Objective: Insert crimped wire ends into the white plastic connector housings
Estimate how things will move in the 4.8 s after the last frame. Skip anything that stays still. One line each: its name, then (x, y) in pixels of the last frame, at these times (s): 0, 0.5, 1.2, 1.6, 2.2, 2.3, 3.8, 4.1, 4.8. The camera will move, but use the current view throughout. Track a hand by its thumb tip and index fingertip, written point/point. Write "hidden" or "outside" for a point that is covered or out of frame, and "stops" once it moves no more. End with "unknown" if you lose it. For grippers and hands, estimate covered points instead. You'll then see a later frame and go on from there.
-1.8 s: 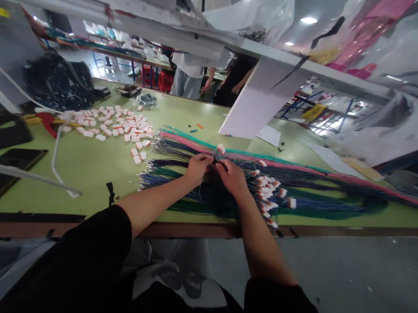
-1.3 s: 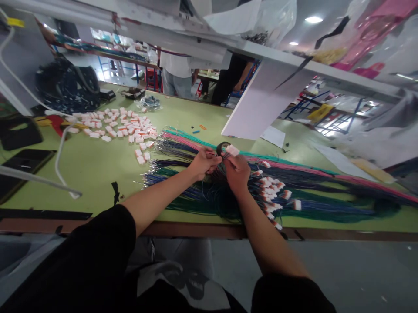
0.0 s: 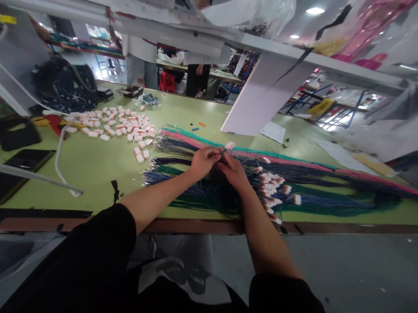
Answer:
white connector with attached wires: (229, 146) (215, 141) hidden hidden hidden hidden hidden hidden hidden
small black strap: hidden hidden (255, 155) (287, 170) (244, 131) (237, 130) (217, 141) stops
white and orange connector housing: hidden hidden hidden hidden hidden hidden (142, 154) (144, 155) (157, 171)
left hand: (219, 156)/(220, 157) (215, 151)/(211, 157) (233, 166)/(236, 166) (245, 174)/(254, 173) (245, 199)/(246, 180) (245, 199)/(246, 180) (141, 156)/(147, 156) (144, 161)/(144, 153) (155, 179)/(163, 166)
right hand: (216, 163)/(213, 156) (215, 156)/(213, 161) (242, 154)/(244, 148) (272, 162)/(273, 166) (246, 134)/(241, 131) (240, 134)/(236, 130) (168, 197)/(168, 200) (172, 190)/(172, 191) (166, 176)/(167, 178)

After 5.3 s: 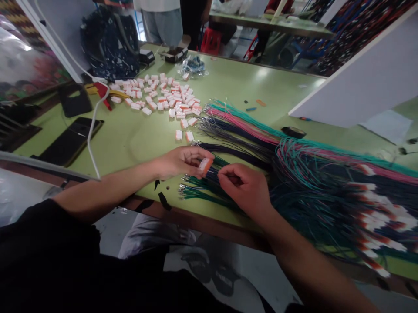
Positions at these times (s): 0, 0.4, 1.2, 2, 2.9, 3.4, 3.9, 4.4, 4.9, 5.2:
white and orange connector housing: (205, 165) (205, 167) (195, 174) (199, 175) (204, 167) (205, 168) (206, 170) (205, 171) (191, 179) (191, 178)
blue crimped wire: hidden hidden (223, 165) (207, 172) (216, 174) (217, 174) (214, 174) (212, 176) hidden hidden
left hand: (203, 175)/(213, 160) (205, 176)/(214, 162) (196, 183)/(205, 175) (197, 187)/(207, 173) (203, 182)/(210, 163) (204, 181)/(210, 164) (207, 181)/(214, 166) (206, 180)/(212, 168) (188, 187)/(198, 180) (188, 186)/(199, 180)
right hand: (220, 175)/(217, 178) (219, 176)/(216, 179) (221, 168)/(218, 171) (209, 174)/(203, 174) (221, 173)/(217, 180) (222, 173)/(219, 180) (217, 176)/(212, 180) (212, 175)/(209, 181) (237, 160)/(234, 159) (228, 166)/(229, 167)

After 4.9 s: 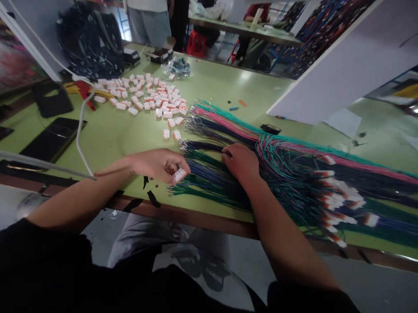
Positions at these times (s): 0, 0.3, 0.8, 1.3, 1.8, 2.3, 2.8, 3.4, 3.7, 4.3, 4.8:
white and orange connector housing: (180, 175) (180, 174) (179, 173) (189, 169) (192, 164) (193, 163) (196, 166) (195, 169) (193, 172) (191, 160) (190, 159)
dark green crimped wire: hidden (214, 160) (227, 158) (212, 158) (204, 170) (203, 169) (202, 169) hidden hidden hidden hidden
black crimped wire: hidden hidden hidden hidden hidden hidden hidden hidden (222, 148) (215, 146) (202, 155)
left hand: (177, 183)/(186, 176) (177, 182)/(188, 175) (176, 181)/(187, 176) (188, 181)/(196, 166) (191, 179)/(197, 161) (193, 174)/(200, 160) (196, 174)/(202, 163) (195, 177)/(202, 167) (194, 179)/(202, 169) (192, 169)/(197, 156) (193, 165)/(197, 154)
right hand: (223, 156)/(220, 155) (215, 161)/(216, 163) (226, 157)/(227, 161) (217, 160)/(214, 160) (208, 172)/(206, 177) (206, 171)/(206, 177) (204, 170)/(203, 176) (211, 165)/(209, 168) (227, 153)/(225, 152) (223, 149)/(220, 146) (209, 155)/(204, 155)

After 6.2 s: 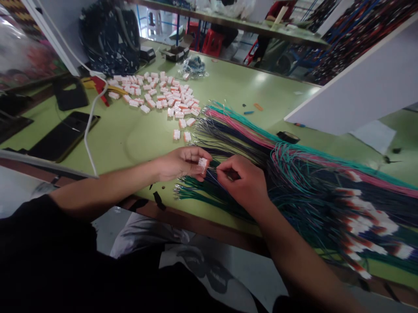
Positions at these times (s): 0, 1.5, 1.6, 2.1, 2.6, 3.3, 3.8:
white and orange connector housing: (202, 163) (202, 173) (201, 173) (201, 165) stops
yellow-black crimped wire: hidden (246, 149) (245, 149) (230, 147) (213, 163) (213, 166) (211, 167)
left hand: (207, 173)/(209, 160) (201, 181)/(209, 173) (201, 181)/(209, 172) (203, 172)/(207, 163) stops
right hand: (220, 169)/(217, 175) (249, 151)/(247, 152) (250, 151)/(247, 152) (235, 152)/(231, 146) (218, 163)/(213, 164) (218, 165)/(217, 172) (216, 167)/(214, 173)

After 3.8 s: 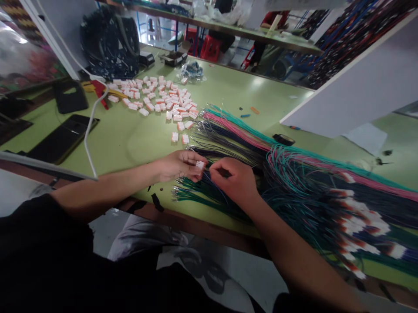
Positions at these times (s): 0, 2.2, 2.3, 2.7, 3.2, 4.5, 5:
gray crimped wire: hidden (270, 134) (281, 122) (207, 161) (212, 164) (207, 166) (204, 168)
right hand: (213, 168)/(211, 175) (260, 136)/(255, 138) (265, 133)/(258, 133) (211, 163)/(205, 163) (218, 164)/(215, 168) (211, 167)/(211, 173) (206, 169)/(206, 174)

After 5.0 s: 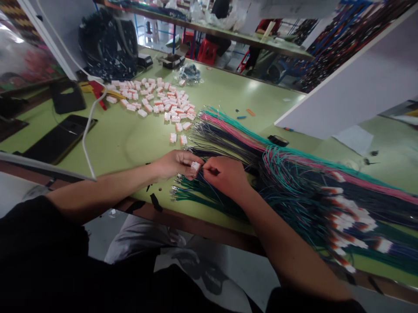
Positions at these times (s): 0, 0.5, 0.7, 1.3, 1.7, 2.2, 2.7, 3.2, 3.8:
pink crimped wire: hidden hidden (252, 138) (260, 134) (258, 142) (255, 158) (255, 159) (254, 161) (250, 163)
right hand: (204, 169)/(204, 174) (250, 137)/(246, 140) (254, 140)/(249, 142) (256, 136)/(256, 133) unknown

